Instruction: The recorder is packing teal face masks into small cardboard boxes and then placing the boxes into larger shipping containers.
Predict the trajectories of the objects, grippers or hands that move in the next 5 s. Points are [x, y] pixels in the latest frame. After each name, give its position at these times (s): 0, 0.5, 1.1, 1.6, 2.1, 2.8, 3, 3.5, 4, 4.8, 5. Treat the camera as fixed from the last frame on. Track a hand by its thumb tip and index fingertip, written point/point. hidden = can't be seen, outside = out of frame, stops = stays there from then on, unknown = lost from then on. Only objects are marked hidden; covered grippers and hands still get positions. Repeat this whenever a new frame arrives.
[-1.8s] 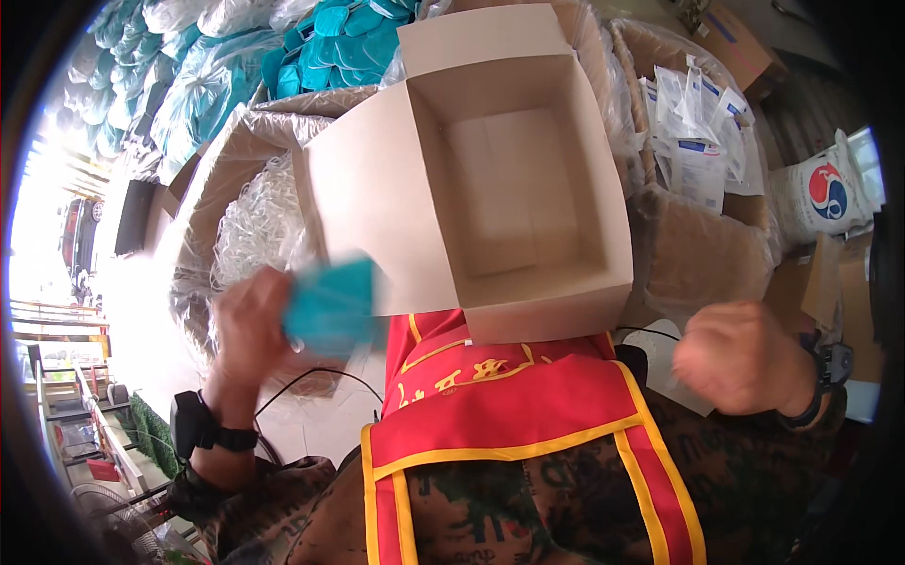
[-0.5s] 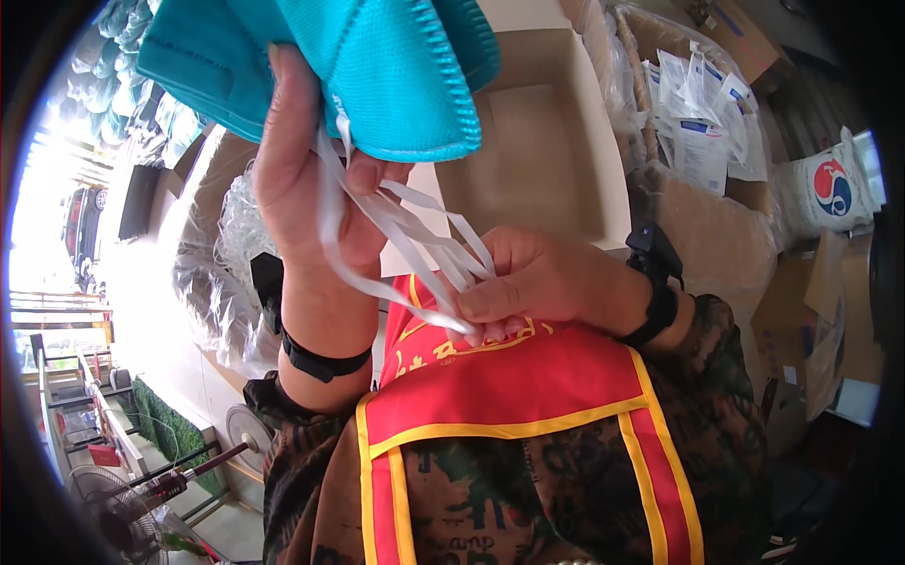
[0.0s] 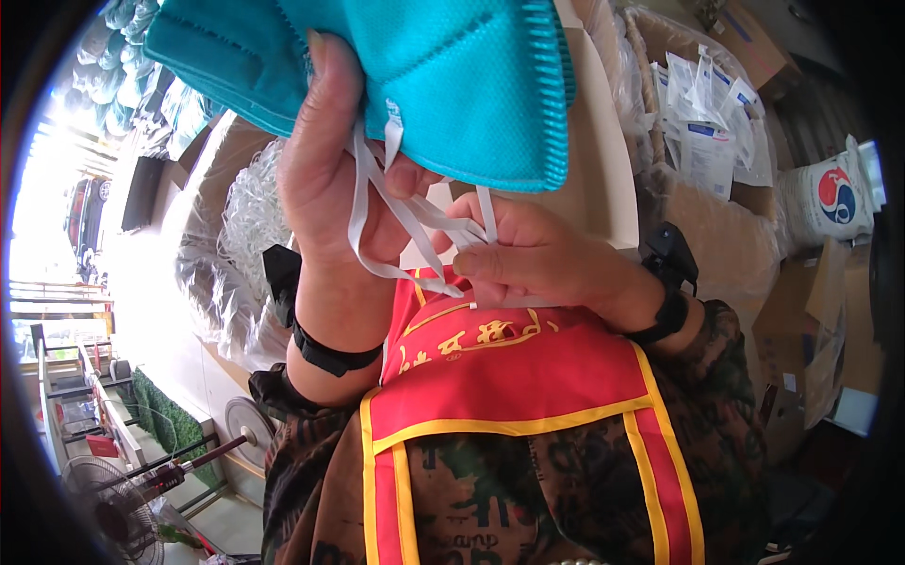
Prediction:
stack of teal face masks: [389, 82] [317, 66] [360, 71] [393, 325] [337, 293] [447, 212] [456, 173] [533, 148] [533, 111] [526, 243] [517, 329]
bundle of white elastic straps: [421, 226] [419, 228] [437, 237] [482, 242] [491, 210] [498, 182] [499, 233] [561, 231] [537, 223] [539, 268] [566, 373]
left hand: [304, 63]/[381, 12] [253, 74]/[334, 35] [300, 70]/[365, 46] [389, 261]/[405, 208] [280, 275]/[282, 264] [451, 211]/[436, 174] [455, 204]/[452, 170] [529, 223]/[511, 145] [486, 176]/[537, 147] [488, 293]/[490, 270] [470, 369]/[476, 362]
right hand: [455, 261]/[434, 266] [450, 287]/[458, 306] [457, 295]/[457, 314] [539, 262]/[547, 289] [679, 359]/[684, 359] [693, 333]/[686, 332] [703, 324]/[695, 321] [606, 191]/[588, 144] [590, 112]/[545, 105] [584, 287]/[596, 272] [603, 375]/[616, 366]

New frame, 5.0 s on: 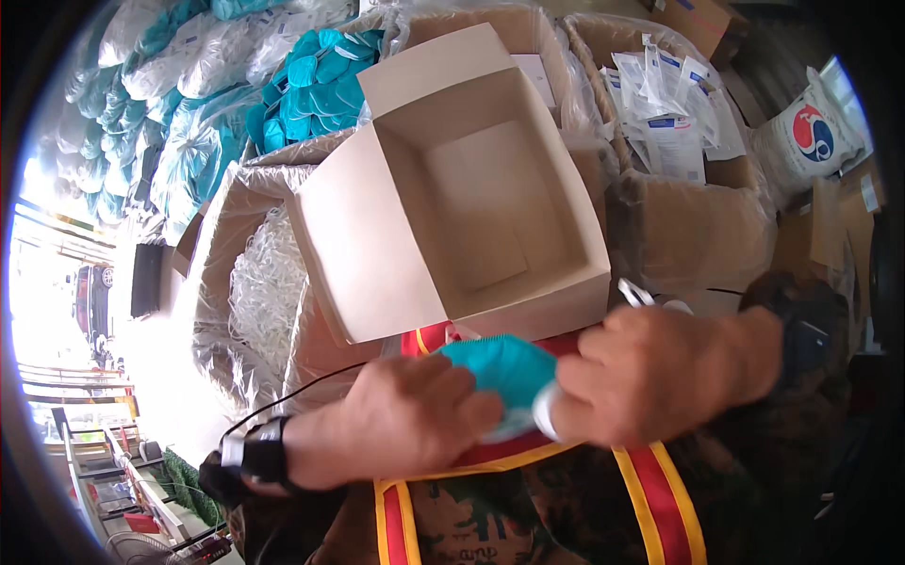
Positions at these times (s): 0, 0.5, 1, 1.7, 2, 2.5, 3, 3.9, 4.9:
stack of teal face masks: [498, 379] [332, 352] [487, 217] [440, 202] [461, 279] [470, 442] [274, 128] hidden hidden
empty open cardboard box: [484, 195] [484, 195] [484, 195] [484, 195] [484, 195] [484, 195] [484, 195] [405, 164] [215, 162]
bundle of white elastic straps: [549, 410] [678, 272] [533, 156] [510, 307] [532, 282] [606, 428] [600, 276] [625, 264] [416, 247]
left hand: [466, 418]/[468, 413] [327, 392]/[308, 384] [431, 306]/[405, 239] [389, 230]/[403, 214] [434, 324]/[435, 288] [408, 456]/[419, 444] [253, 138]/[266, 137] [312, 196]/[302, 176] [416, 266]/[406, 210]
right hand: [585, 404]/[593, 394] [674, 297]/[676, 290] [502, 207]/[473, 166] [531, 284]/[449, 316] [517, 324]/[491, 311] [620, 448]/[641, 418] [600, 277]/[594, 297] [630, 278]/[618, 246] [424, 298]/[399, 262]

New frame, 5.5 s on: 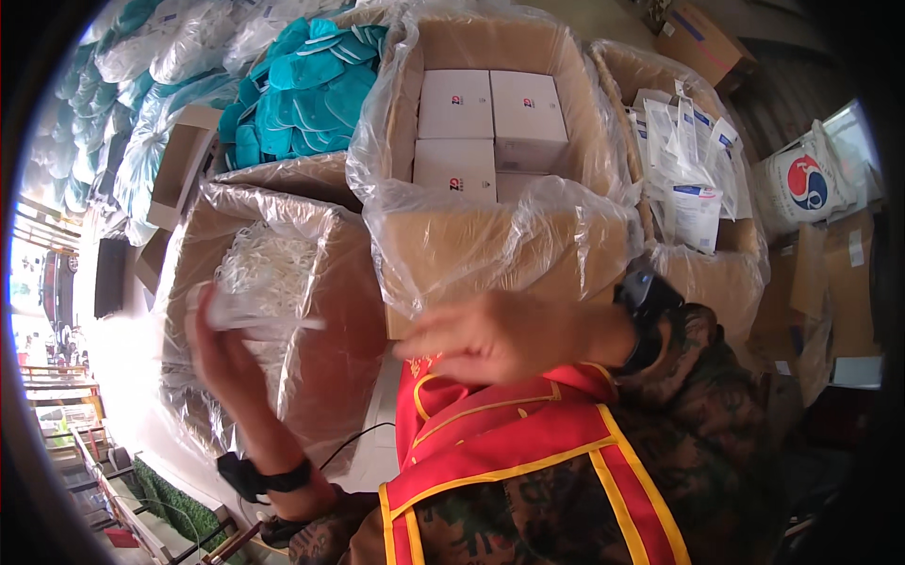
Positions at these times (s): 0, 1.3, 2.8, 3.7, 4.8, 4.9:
white box of packaged masks: [455, 171] [475, 185] [539, 314] [539, 300] [562, 315] [565, 318]
left hand: [222, 326]/[210, 287] [470, 180]/[445, 193] [577, 272]/[601, 245] [574, 260]/[595, 238] [602, 270]/[629, 273] [601, 276]/[626, 280]
right hand: [446, 375]/[399, 351] [505, 200]/[508, 206] [595, 286]/[593, 264] [594, 257]/[602, 260] [613, 257]/[606, 254] [615, 260]/[610, 259]

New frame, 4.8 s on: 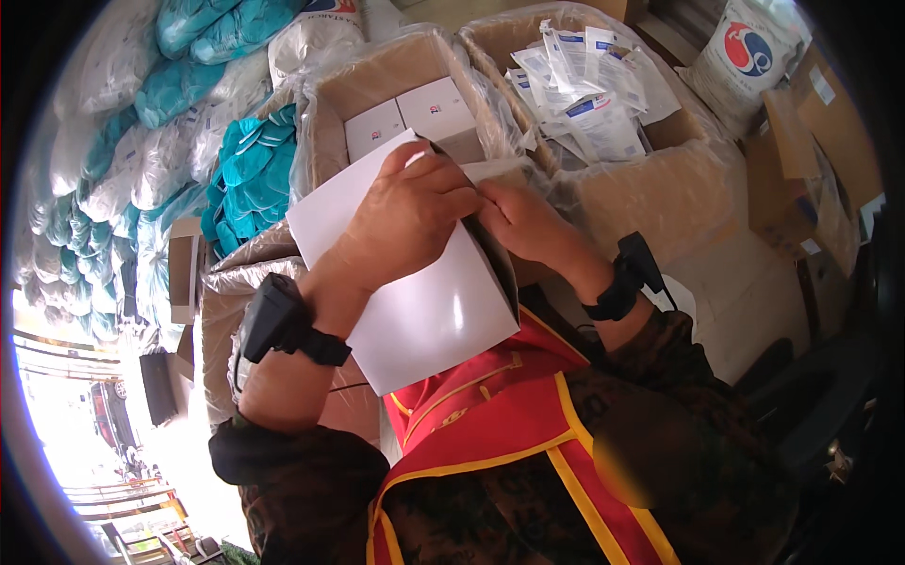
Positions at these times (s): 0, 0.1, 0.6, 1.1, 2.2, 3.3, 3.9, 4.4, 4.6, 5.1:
white box of packaged masks: [407, 266] [406, 267] [401, 267] [399, 275] [404, 255] [402, 257] [403, 250] [409, 248] stops
left hand: [444, 219]/[463, 209] [439, 223]/[458, 215] [277, 299]/[285, 291] [302, 341]/[287, 307] [327, 206]/[313, 179] [351, 161]/[357, 148] [353, 156]/[352, 159] [355, 166]/[352, 169] [359, 171]/[354, 176] [354, 172]/[349, 181]
right hand: [480, 204]/[480, 205] [483, 206]/[486, 207] [488, 200]/[497, 202] [474, 207]/[489, 210] [374, 99]/[393, 112] [477, 379]/[467, 379] [487, 377]/[449, 343] [475, 355]/[466, 348] [488, 356]/[476, 347] [510, 333]/[512, 330]

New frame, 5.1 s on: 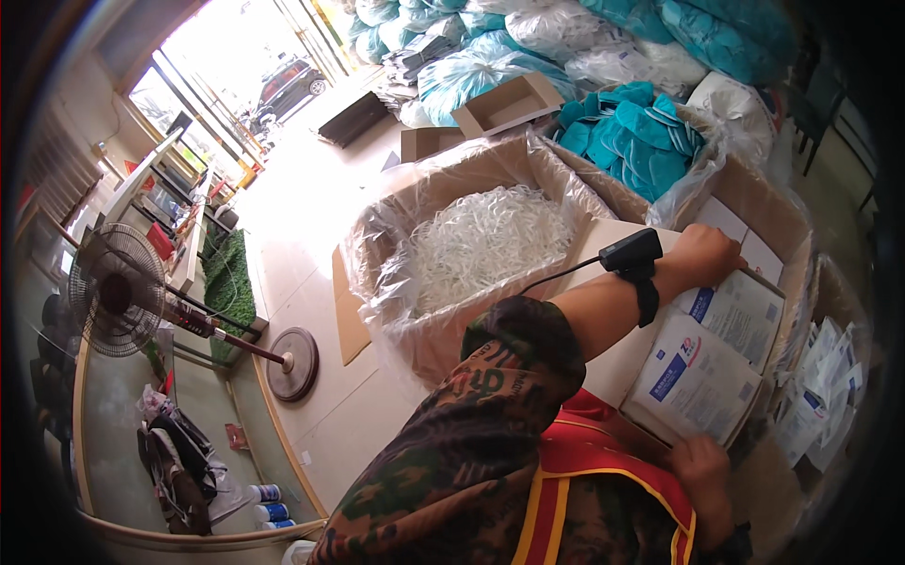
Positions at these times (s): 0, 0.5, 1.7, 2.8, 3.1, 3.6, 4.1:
white and blue mask pouch: [696, 379] [696, 379] [682, 412] [684, 426] [679, 422] [700, 392] [675, 427]
left hand: [740, 270]/[725, 265] [731, 272]/[729, 258] [657, 366]/[662, 333] [682, 369]/[681, 362] [680, 358]/[674, 364] [663, 304]/[662, 308] [684, 356]/[678, 357]
right hand: [673, 460]/[680, 461] [665, 469]/[673, 469] [705, 391]/[716, 379] [688, 391]/[702, 382] [685, 388]/[697, 388] [654, 497]/[660, 488] [693, 381]/[703, 378]

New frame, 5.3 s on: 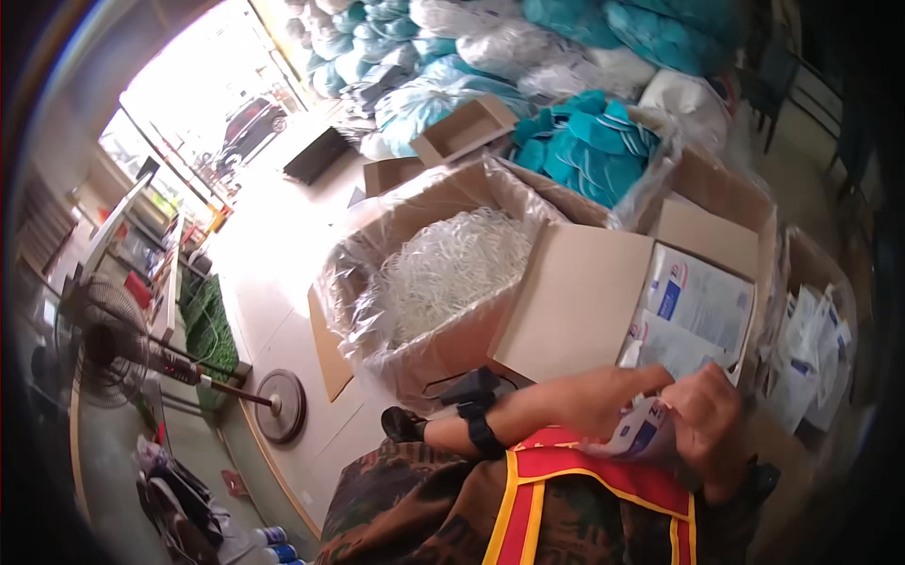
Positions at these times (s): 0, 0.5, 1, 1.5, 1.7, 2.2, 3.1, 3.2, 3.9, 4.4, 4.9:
white and blue mask pouch: [636, 428] [632, 416] [637, 412] [641, 411] [641, 411] [641, 413] [639, 411] [639, 413] [776, 398] hidden hidden
single teal face mask: hidden hidden hidden hidden hidden hidden hidden [626, 392] [633, 276] [707, 329] [702, 340]
left hand: [623, 436]/[660, 389] [622, 420]/[645, 389] [624, 405]/[636, 388] [603, 410]/[633, 381] [603, 410]/[634, 380] [605, 410]/[629, 382] [605, 406]/[624, 381] [607, 406]/[626, 381] [603, 284]/[605, 254] [677, 331]/[678, 282] [679, 365]/[693, 326]
right hand: [676, 407]/[670, 397] [668, 396]/[661, 382] [670, 406]/[696, 362] [677, 413]/[712, 356] [675, 416]/[711, 358] [674, 419]/[708, 363] [674, 418]/[709, 362] [676, 419]/[709, 366] [788, 445]/[787, 451] [831, 403]/[840, 400] [776, 365]/[782, 346]

